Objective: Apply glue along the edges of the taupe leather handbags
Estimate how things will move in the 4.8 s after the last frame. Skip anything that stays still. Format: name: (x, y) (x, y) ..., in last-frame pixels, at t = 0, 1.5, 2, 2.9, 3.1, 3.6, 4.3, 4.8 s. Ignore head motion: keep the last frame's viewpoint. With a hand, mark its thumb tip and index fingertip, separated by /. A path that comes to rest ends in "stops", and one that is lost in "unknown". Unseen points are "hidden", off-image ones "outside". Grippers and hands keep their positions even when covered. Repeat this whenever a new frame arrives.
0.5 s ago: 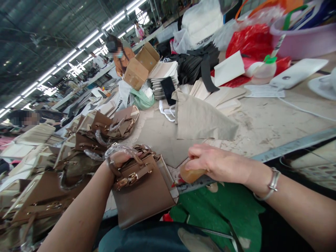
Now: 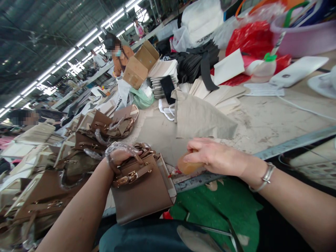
taupe leather handbag: (141, 185) hidden (131, 172) (133, 173) stops
amber glue bottle with red nozzle: (188, 165) (186, 168) (184, 155) (170, 154) stops
right hand: (200, 157)/(185, 163) (203, 164)/(182, 166) (199, 155)/(181, 152) (183, 153)/(168, 153) (182, 154)/(169, 155) (181, 152)/(168, 153) stops

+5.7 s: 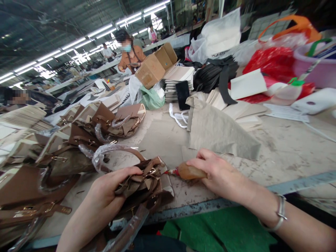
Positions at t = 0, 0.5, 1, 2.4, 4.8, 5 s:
taupe leather handbag: (145, 187) (145, 186) (146, 188) (145, 198) (147, 219) (146, 219)
amber glue bottle with red nozzle: (190, 171) (189, 171) (188, 168) (198, 178) (202, 189) (205, 204)
left hand: (130, 185)/(141, 175) (132, 185)/(141, 176) (131, 186)/(142, 177) (117, 207)/(145, 188) outside/(135, 246) unknown
right hand: (202, 171)/(186, 168) (203, 172)/(188, 169) (201, 168)/(186, 165) (213, 177)/(195, 176) (219, 187)/(208, 191) (219, 198)/(210, 206)

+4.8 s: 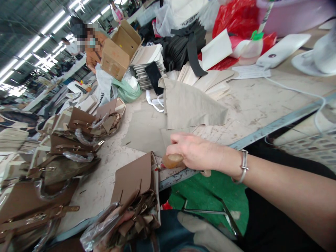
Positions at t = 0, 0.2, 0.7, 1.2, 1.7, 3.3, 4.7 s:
taupe leather handbag: (135, 196) (135, 196) (133, 197) (131, 195) (124, 194) (98, 166) (133, 166)
amber glue bottle with red nozzle: (172, 160) (173, 171) (172, 159) (175, 165) (172, 157) (185, 117) (192, 131)
right hand: (186, 155)/(176, 161) (185, 164)/(177, 172) (187, 154)/(173, 158) (189, 161)/(176, 163) (188, 155)/(170, 157) (191, 116)/(192, 113) (142, 179)/(147, 171)

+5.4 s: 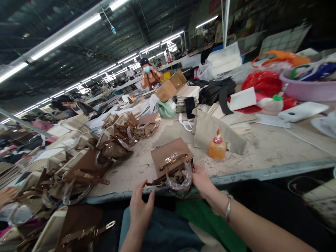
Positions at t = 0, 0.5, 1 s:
left hand: (156, 189)/(150, 181) (168, 188)/(161, 186) (166, 194)/(165, 190)

